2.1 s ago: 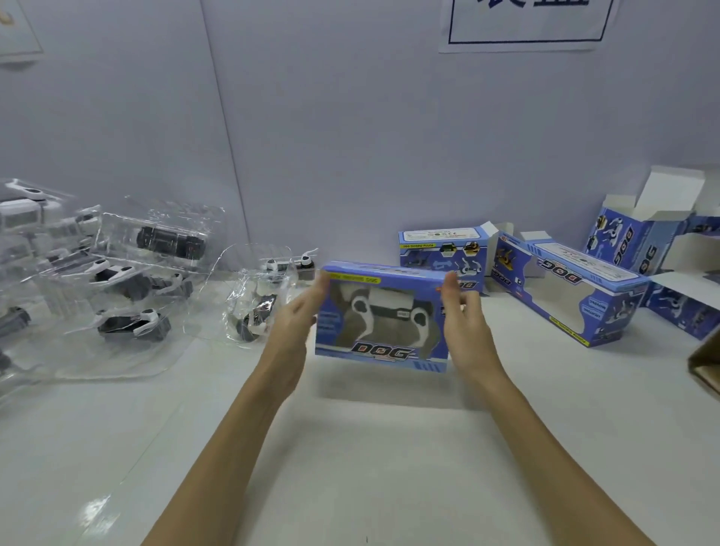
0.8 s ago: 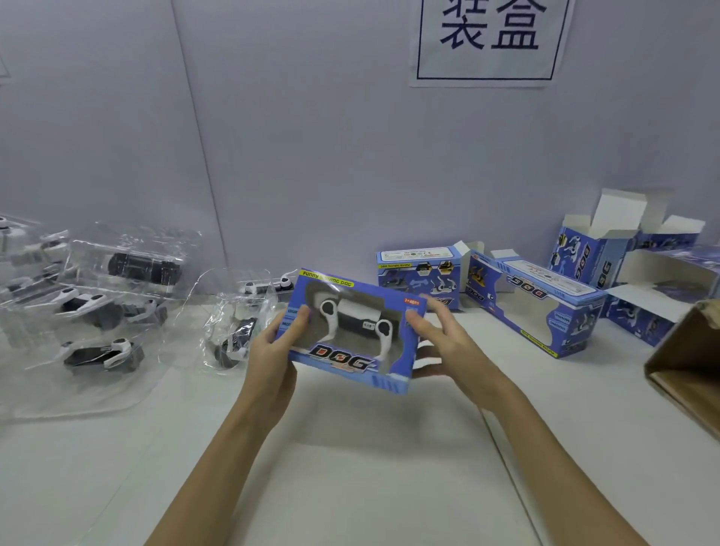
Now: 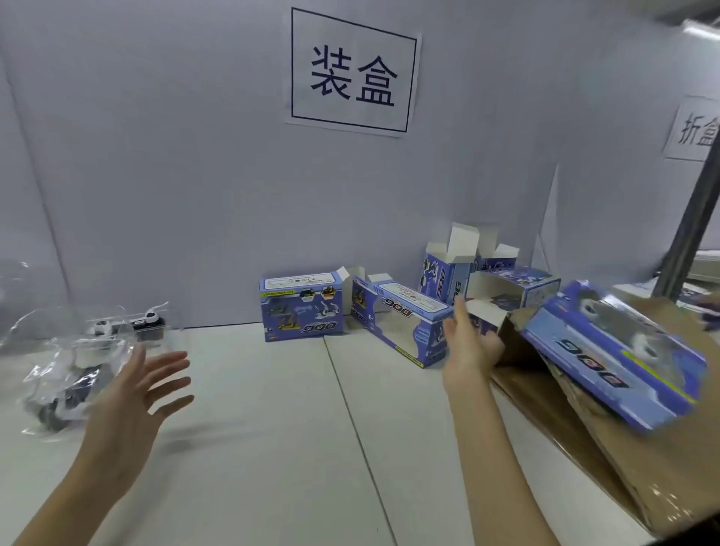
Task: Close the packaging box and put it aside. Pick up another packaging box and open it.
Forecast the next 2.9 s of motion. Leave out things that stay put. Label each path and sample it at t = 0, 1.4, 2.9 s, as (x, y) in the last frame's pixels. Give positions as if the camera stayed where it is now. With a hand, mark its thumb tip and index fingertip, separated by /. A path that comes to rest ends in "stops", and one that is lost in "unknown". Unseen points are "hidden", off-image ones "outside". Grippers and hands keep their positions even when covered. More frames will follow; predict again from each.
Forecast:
blue DOG toy box: (401, 320) (219, 405) (238, 394)
left hand: (141, 348)/(182, 355) (179, 355)/(180, 347) (189, 339)/(201, 325)
right hand: (457, 298)/(474, 317) (247, 425)/(248, 368) (243, 371)/(253, 318)

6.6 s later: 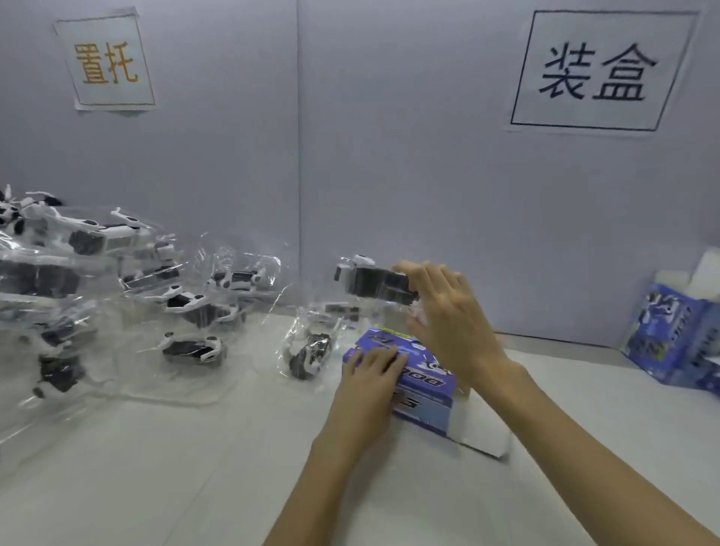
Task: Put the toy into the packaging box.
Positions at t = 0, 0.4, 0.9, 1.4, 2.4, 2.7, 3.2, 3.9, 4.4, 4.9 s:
blue DOG toy box: (407, 381) (404, 383) (423, 379) (449, 391) (437, 417) (428, 396) (417, 376) (405, 361) (394, 345) (397, 347)
robot dog toy in clear tray: (377, 283) (477, 352) (503, 351) (510, 353) (505, 370) (515, 369) (512, 373) (516, 370) (506, 367) (500, 426)
left hand: (396, 389)/(408, 348) (467, 439)/(433, 353) (400, 378)/(374, 338) (405, 396)/(400, 335) (436, 370)/(421, 371) (490, 508)/(483, 379) (456, 462)/(456, 399) (423, 356)/(421, 359) (390, 334)/(396, 342) (396, 330)/(404, 334)
right hand: (407, 316)/(394, 274) (491, 394)/(489, 349) (500, 402)/(511, 358) (504, 399)/(524, 360) (494, 424)/(515, 377) (534, 420)/(515, 376) (544, 400)/(550, 368) (530, 416)/(538, 383) (502, 395)/(515, 371) (520, 428)/(491, 383)

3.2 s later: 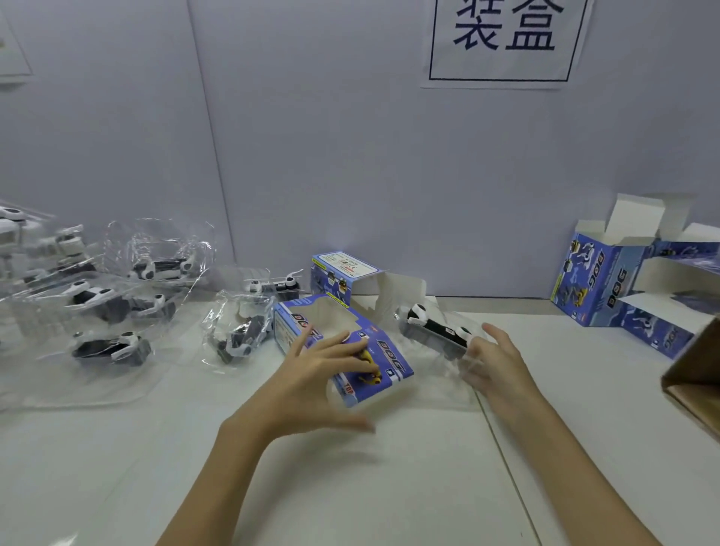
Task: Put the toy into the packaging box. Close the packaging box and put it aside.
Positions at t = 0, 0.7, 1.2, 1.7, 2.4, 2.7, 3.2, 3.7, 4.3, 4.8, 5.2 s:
blue DOG toy box: (338, 347) (327, 333) (316, 319) (316, 320) (335, 331) (338, 332) (364, 337) (369, 340) (399, 334) (390, 371) (391, 372)
robot dog toy in clear tray: (434, 332) (439, 328) (424, 327) (407, 384) (407, 363) (407, 360) (378, 344) (358, 326) (401, 318) (388, 307) (391, 310)
left hand: (376, 425)/(380, 365) (343, 326)/(344, 330) (310, 308)/(320, 315) (314, 303)/(323, 306) (321, 373)/(355, 331) (334, 365)/(338, 325) (371, 367)/(371, 341) (359, 368)/(369, 344) (383, 331)/(334, 295) (378, 322)/(370, 293) (368, 307)/(368, 315)
right hand: (469, 354)/(476, 324) (458, 371)/(468, 339) (429, 354)/(442, 330) (437, 384)/(413, 345) (428, 361)/(427, 330) (427, 356)/(432, 328) (404, 367)/(402, 338) (408, 361)/(419, 350) (446, 303)/(437, 303) (421, 317)/(419, 288) (427, 305)/(434, 283)

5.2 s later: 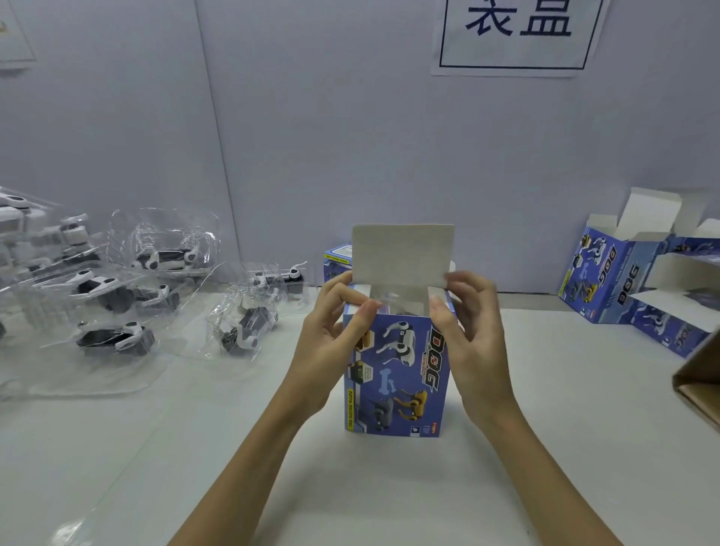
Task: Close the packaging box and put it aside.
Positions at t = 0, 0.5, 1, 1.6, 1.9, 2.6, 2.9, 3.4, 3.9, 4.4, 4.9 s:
blue DOG toy box: (397, 367) (397, 362) (398, 322) (342, 336) (343, 342) (337, 334) (335, 330) (338, 329) (346, 344) (344, 335) (351, 336)
left hand: (375, 300)/(374, 309) (370, 308)/(373, 297) (390, 324)/(352, 279) (386, 378)/(368, 288) (410, 381)/(382, 292) (399, 357)/(381, 295) (396, 347)/(371, 282) (399, 350)/(366, 290) (416, 379)/(373, 288) (406, 357)/(362, 278) (412, 374)/(382, 288)
right hand: (435, 299)/(442, 277) (429, 309)/(430, 296) (453, 298)/(460, 294) (406, 321)/(405, 290) (403, 330)/(407, 287) (401, 330)/(402, 281) (400, 331)/(391, 289) (385, 338)/(390, 286) (392, 336)/(407, 279) (390, 340)/(401, 287) (395, 329)/(402, 278)

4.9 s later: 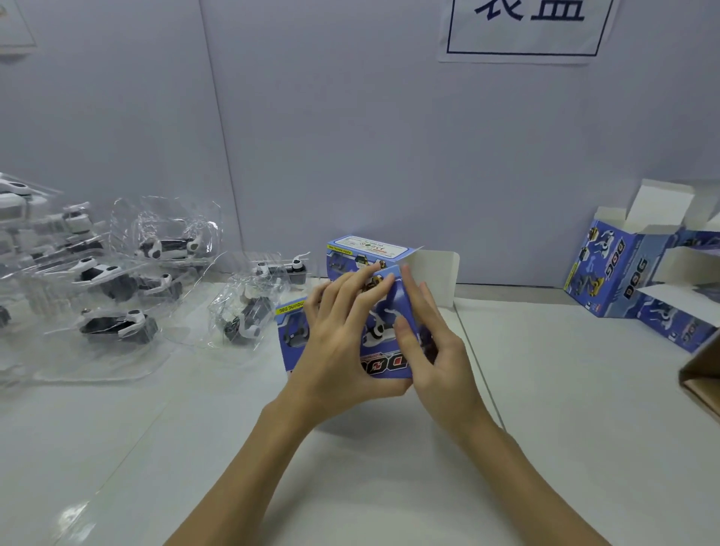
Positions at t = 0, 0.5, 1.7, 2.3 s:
blue DOG toy box: (353, 329) (390, 326) (372, 326) (419, 272)
robot dog toy in clear tray: hidden hidden (377, 325) (421, 268)
left hand: (415, 367)/(385, 281) (374, 352)/(344, 285) (331, 302)/(331, 284) (301, 292)/(327, 291)
right hand: (397, 321)/(405, 270) (460, 294)/(447, 272) (425, 328)/(433, 315) (461, 293)/(482, 262)

